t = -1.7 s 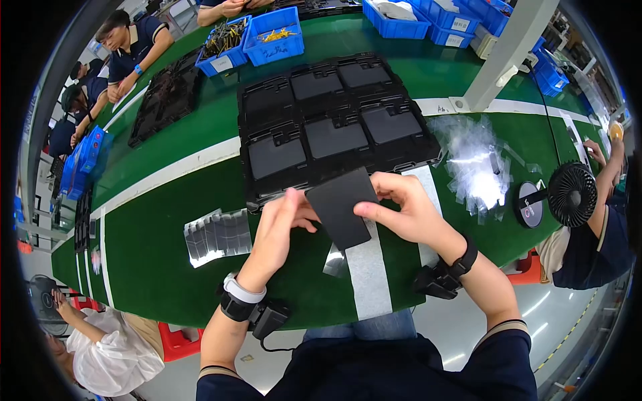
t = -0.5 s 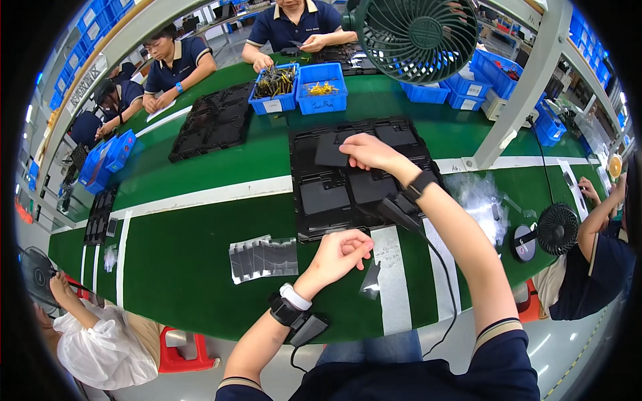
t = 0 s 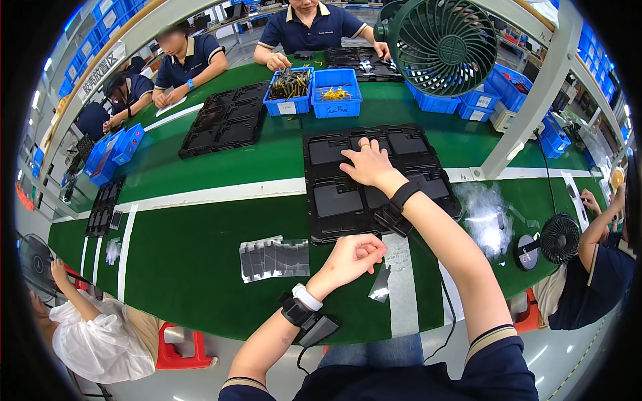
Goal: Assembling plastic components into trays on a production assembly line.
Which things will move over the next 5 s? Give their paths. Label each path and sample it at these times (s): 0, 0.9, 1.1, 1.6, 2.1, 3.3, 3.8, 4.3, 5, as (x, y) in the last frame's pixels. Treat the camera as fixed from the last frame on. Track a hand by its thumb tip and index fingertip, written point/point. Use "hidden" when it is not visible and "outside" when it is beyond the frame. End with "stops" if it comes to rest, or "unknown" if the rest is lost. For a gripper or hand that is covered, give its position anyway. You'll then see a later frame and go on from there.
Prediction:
small black adhesive strip: (381, 283) (380, 282) (381, 281) (382, 277) (381, 272) (387, 261) (387, 258) (381, 251) (384, 276)
clear backing film: hidden hidden hidden hidden hidden (384, 266) (390, 261) (383, 255) (497, 162)
left hand: (384, 252)/(383, 252) (379, 282)/(383, 265) (377, 278)/(382, 262) (373, 267)/(376, 253) (375, 272)/(377, 257) (374, 257)/(371, 249) (370, 248)/(367, 240) (369, 246)/(365, 231) (376, 264)/(373, 258)
right hand: (342, 167)/(345, 154) (391, 229)/(389, 213) (390, 230)/(389, 215) (408, 230)/(386, 218) (406, 233)/(385, 219) (387, 251)/(384, 247) (390, 247)/(389, 245) (389, 250)/(390, 249) (488, 172)/(490, 170)

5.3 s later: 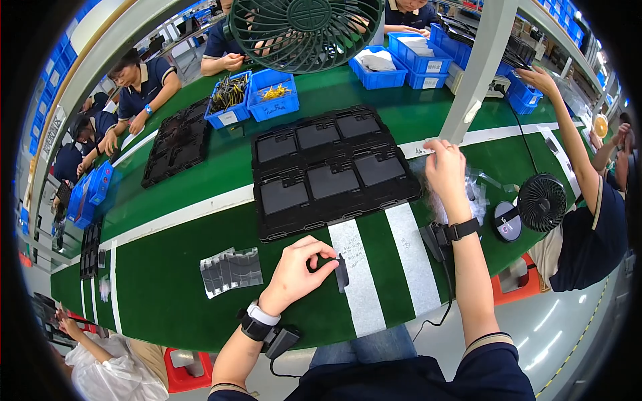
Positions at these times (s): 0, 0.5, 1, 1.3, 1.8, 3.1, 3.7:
left hand: (334, 265)/(333, 256) (335, 266)/(335, 256) (343, 272)/(338, 260) (330, 229)/(328, 222) (314, 224)/(313, 215) (328, 236)/(315, 209) (327, 237)/(314, 209)
right hand: (433, 156)/(430, 151) (416, 158)/(413, 147) (409, 160)/(403, 151) (372, 177)/(350, 165) (351, 204)/(326, 191) (331, 222)/(319, 201) (329, 225)/(318, 203)

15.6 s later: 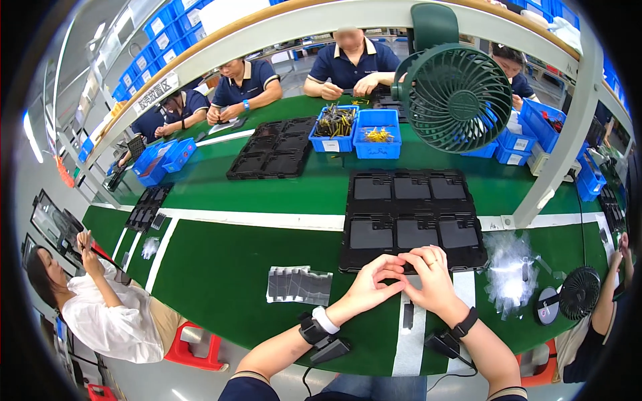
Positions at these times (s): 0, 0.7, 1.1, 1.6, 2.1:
left hand: (405, 285)/(403, 266) (405, 285)/(399, 292) stops
right hand: (403, 279)/(402, 256) (402, 282)/(401, 276) stops

